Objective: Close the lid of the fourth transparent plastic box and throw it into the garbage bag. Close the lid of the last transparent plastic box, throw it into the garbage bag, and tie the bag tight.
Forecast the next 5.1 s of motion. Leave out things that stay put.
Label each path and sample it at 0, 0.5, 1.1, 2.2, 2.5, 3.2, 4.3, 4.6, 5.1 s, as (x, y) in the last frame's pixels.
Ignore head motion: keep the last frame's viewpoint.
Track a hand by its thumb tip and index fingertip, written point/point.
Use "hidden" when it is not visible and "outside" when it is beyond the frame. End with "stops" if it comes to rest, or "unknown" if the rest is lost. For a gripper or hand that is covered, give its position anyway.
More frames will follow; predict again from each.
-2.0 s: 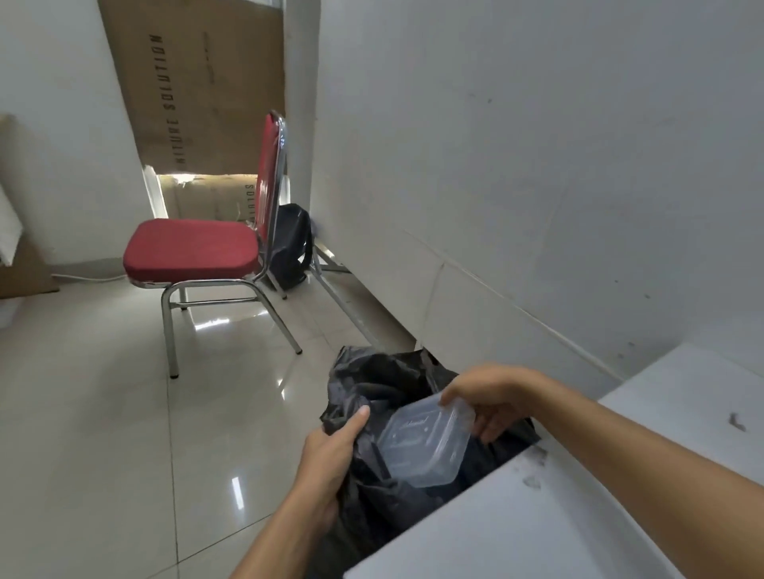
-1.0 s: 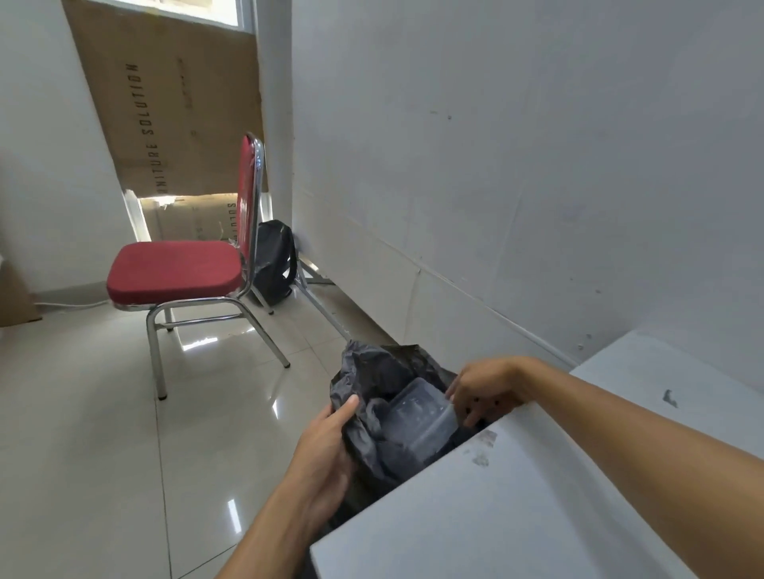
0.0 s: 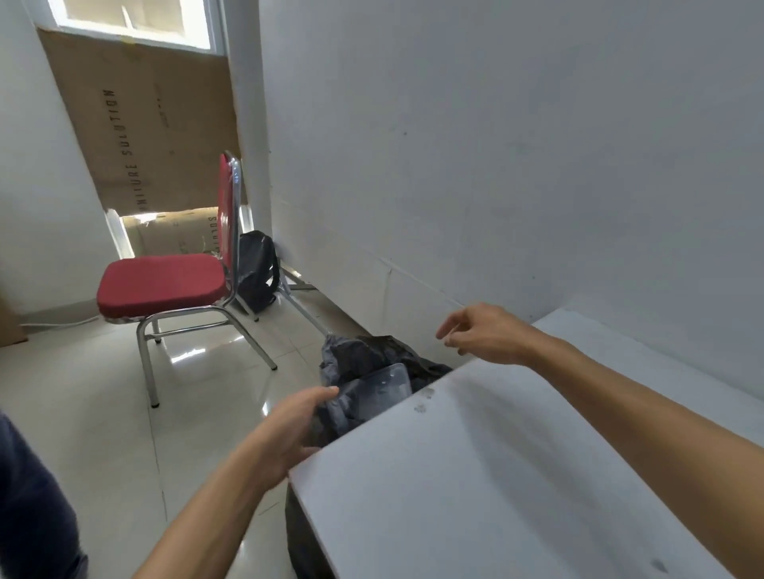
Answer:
transparent plastic box: hidden (623, 486) (619, 459) (615, 440) (611, 448) (664, 493) (705, 551) (682, 520) (688, 505)
transparent plastic lid: hidden hidden outside (748, 462) outside (725, 508) (707, 528) (692, 505) (694, 493)
left hand: (343, 391)/(340, 394) (493, 418)/(475, 398) (566, 386)/(562, 405) (602, 454)/(577, 410) (606, 462)/(567, 429) (635, 504)/(635, 467) (678, 511)/(694, 523) outside/(637, 474) outside/(639, 460)
right hand: (450, 341)/(437, 343) (713, 469)/(696, 455) (692, 478)/(669, 486) outside outside outside outside outside outside/(748, 519)

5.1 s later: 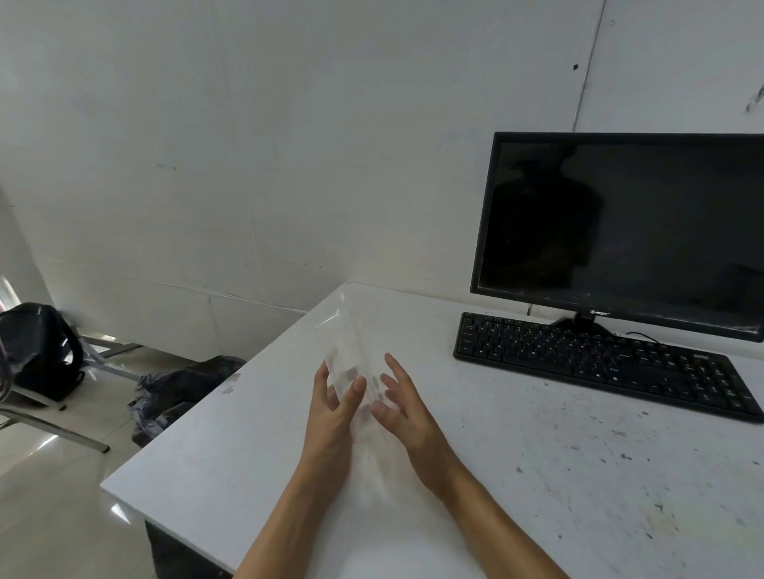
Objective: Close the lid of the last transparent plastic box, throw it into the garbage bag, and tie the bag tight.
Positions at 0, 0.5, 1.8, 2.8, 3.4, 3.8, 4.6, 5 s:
transparent plastic box: (347, 358) (344, 359) (367, 376) (381, 367) (379, 375) (299, 339) (211, 371) (195, 367)
transparent plastic lid: (361, 353) (363, 352) (375, 370) (383, 363) (379, 370) (301, 336) (213, 369) (200, 364)
black garbage bag: (174, 395) (174, 395) (174, 395) (174, 395) (174, 395) (174, 395) (200, 409) (203, 396)
left hand: (372, 379)/(348, 352) (364, 380)/(327, 349) (373, 378)/(360, 352) (343, 372)/(354, 364) (355, 383)/(363, 374) (282, 349)/(279, 342) (175, 369)/(175, 381) (172, 339)/(184, 340)
right hand: (367, 407)/(381, 354) (389, 393)/(382, 355) (371, 411)/(377, 356) (395, 385)/(423, 352) (407, 379)/(393, 377) (326, 338)/(326, 293) (234, 366)/(246, 363) (232, 364)/(250, 349)

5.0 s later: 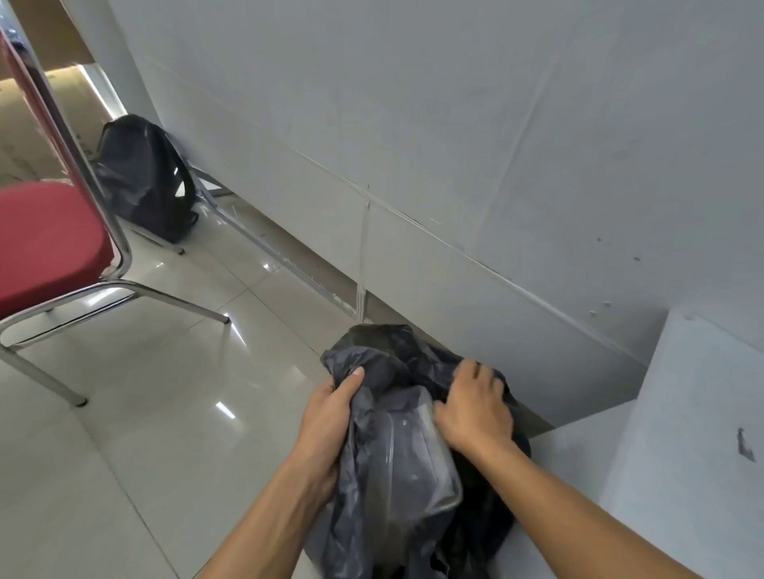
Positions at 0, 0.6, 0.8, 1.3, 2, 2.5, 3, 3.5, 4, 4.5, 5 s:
black garbage bag: (400, 466) (431, 450) (421, 474) (418, 468) (392, 472) (395, 478) (390, 482) (384, 494) (381, 484) (375, 497) (373, 497)
left hand: (366, 370)/(382, 370) (409, 345)/(414, 342) (497, 374)/(502, 371) (425, 470)/(411, 450) (452, 477)/(457, 470) (431, 483)/(443, 475) (481, 479)/(456, 434) (434, 473)/(430, 464) (476, 479)/(472, 459) (429, 455)/(442, 465) (458, 521)/(439, 459)
right hand: (433, 397)/(458, 370) (558, 368)/(539, 367) (498, 441)/(463, 379) (489, 415)/(476, 394) (497, 531)/(485, 506) (459, 488)/(447, 466) (480, 456)/(465, 437) (482, 467)/(425, 415) (462, 448)/(458, 458) (469, 503)/(421, 438) (444, 484)/(422, 453)

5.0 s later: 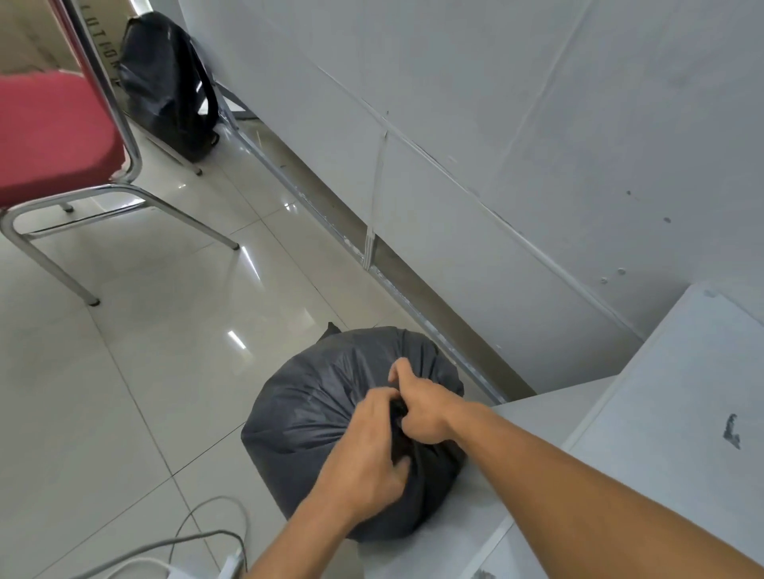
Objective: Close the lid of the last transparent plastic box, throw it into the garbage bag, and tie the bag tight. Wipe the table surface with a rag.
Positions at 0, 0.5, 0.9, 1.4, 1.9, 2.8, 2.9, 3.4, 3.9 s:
black garbage bag: (350, 430) (351, 431) (351, 428) (350, 422) (346, 416) (326, 375) (326, 375) (326, 375) hidden
left hand: (413, 455)/(407, 396) (404, 416)/(382, 434) (414, 460)/(385, 389) (404, 410)/(382, 413) (399, 445)/(393, 401) (418, 451)/(421, 405) (458, 478)/(452, 423) outside unknown
right hand: (409, 422)/(393, 390) (419, 435)/(396, 402) (415, 409)/(395, 403) (407, 398)/(414, 399) (416, 402)/(408, 395) (559, 479)/(512, 442) (587, 521)/(546, 475) outside unknown

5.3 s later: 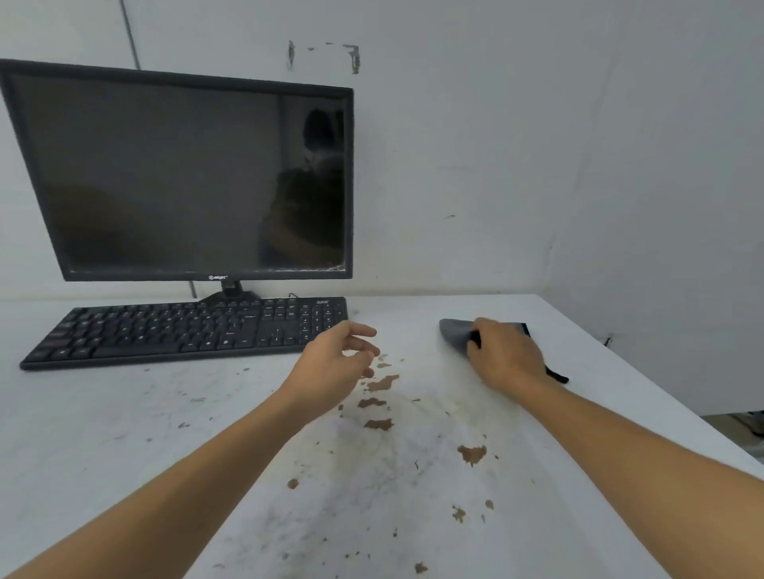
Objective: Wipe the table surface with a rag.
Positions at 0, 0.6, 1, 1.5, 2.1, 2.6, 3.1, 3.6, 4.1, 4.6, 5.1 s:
gray rag with black trim: (487, 340) (366, 395) outside outside (121, 519) (313, 546) (257, 486) (302, 515) (445, 433) (404, 516) (371, 399)
left hand: (364, 349)/(376, 333) (339, 319)/(356, 328) (141, 424)/(180, 432) (22, 533)/(25, 483) (39, 540)/(64, 461) (50, 544)/(91, 458) (224, 445)/(235, 429) (250, 471)/(243, 412) (251, 469)/(244, 415) (241, 463)/(243, 415) (230, 457)/(244, 416)
right hand: (479, 336)/(478, 344) (419, 265)/(400, 275) (278, 384)/(282, 386) outside/(112, 544) (132, 486)/(161, 424) (319, 528)/(321, 504) (243, 454)/(242, 410) (305, 495)/(289, 452) (410, 410)/(416, 373) (402, 490)/(382, 438) (349, 384)/(349, 355)

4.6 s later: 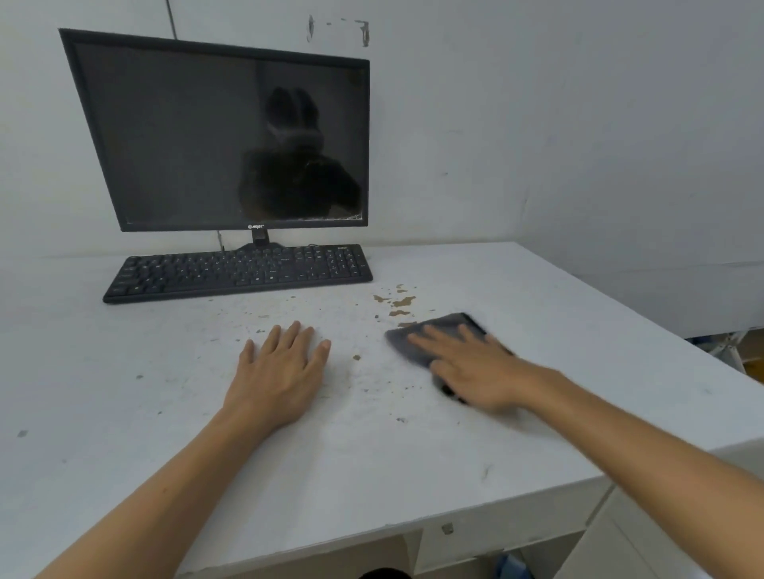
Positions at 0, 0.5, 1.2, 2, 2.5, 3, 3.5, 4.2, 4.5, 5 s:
gray rag with black trim: (448, 352) (410, 304) (485, 319) (400, 356) (331, 306) (340, 387) (303, 352) (487, 320) (412, 309) (512, 330)
left hand: (321, 344)/(308, 321) (312, 341)/(308, 323) (317, 345)/(300, 307) (239, 350)/(231, 324) (221, 348)/(214, 322) (210, 368)/(210, 332) (213, 372)/(212, 338) (344, 337)/(338, 316) (340, 338)/(338, 316) (339, 340)/(338, 317)
right hand: (436, 357)/(416, 330) (380, 303)/(375, 285) (465, 320)/(450, 308) (391, 368)/(358, 347) (291, 311)/(286, 290) (328, 419)/(289, 386) (253, 374)/(240, 344) (458, 314)/(452, 297) (375, 312)/(370, 294) (494, 332)/(478, 309)

